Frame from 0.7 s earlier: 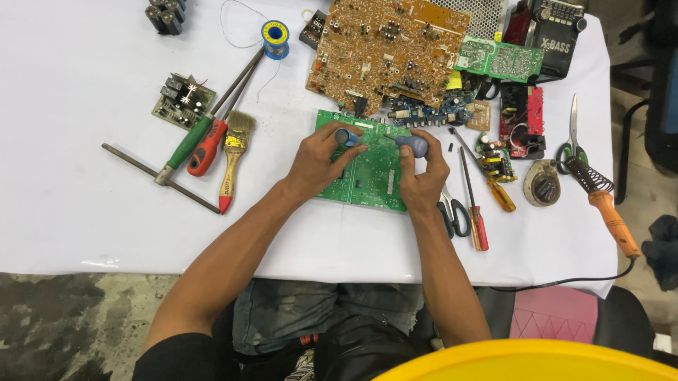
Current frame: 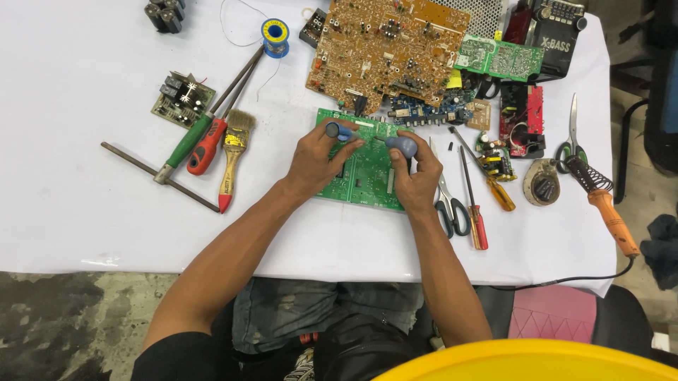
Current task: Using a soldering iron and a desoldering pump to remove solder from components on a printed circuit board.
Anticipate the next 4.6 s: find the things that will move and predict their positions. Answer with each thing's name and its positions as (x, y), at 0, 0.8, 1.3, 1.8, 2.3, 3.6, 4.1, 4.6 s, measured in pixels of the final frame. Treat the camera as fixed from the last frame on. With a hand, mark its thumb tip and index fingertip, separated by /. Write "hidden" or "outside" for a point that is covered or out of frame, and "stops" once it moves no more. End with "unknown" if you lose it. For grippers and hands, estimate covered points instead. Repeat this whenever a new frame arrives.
blue desoldering pump: (342, 132) (345, 134) (346, 132) (347, 131) (351, 141) stops
left hand: (360, 141)/(357, 131) (362, 145)/(358, 136) (365, 151)/(361, 139) (367, 156)/(361, 144) (369, 159)/(366, 146) (371, 163)/(362, 153) stops
right hand: (393, 150)/(400, 133) (391, 150)/(395, 135) (398, 152)/(395, 145) stops

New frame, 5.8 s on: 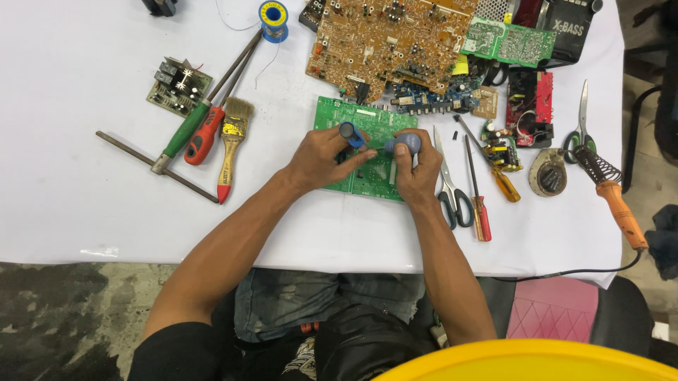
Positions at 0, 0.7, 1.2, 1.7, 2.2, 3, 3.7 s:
blue desoldering pump: (354, 138) (350, 140) (347, 131) (329, 127) (308, 116) (276, 96) (296, 85)
blue-handled soldering iron: (404, 144) (404, 135) (405, 142) (442, 137) (431, 138) (427, 174) (517, 173)
large green circuit board: (363, 148) (363, 148) (363, 148) (363, 148) (359, 158) (357, 164) (452, 144)
left hand: (371, 153)/(366, 142) (370, 147)/(362, 140) (365, 139)/(359, 129) (357, 123)/(351, 116) (338, 118)/(334, 110) (312, 100)/(308, 92) (322, 102)/(317, 100)
right hand: (401, 144)/(397, 137) (399, 138)/(403, 124) (401, 141)/(399, 134) (451, 127)/(446, 118) (402, 136)/(422, 139) (404, 162)/(410, 163) (515, 144)/(519, 139)

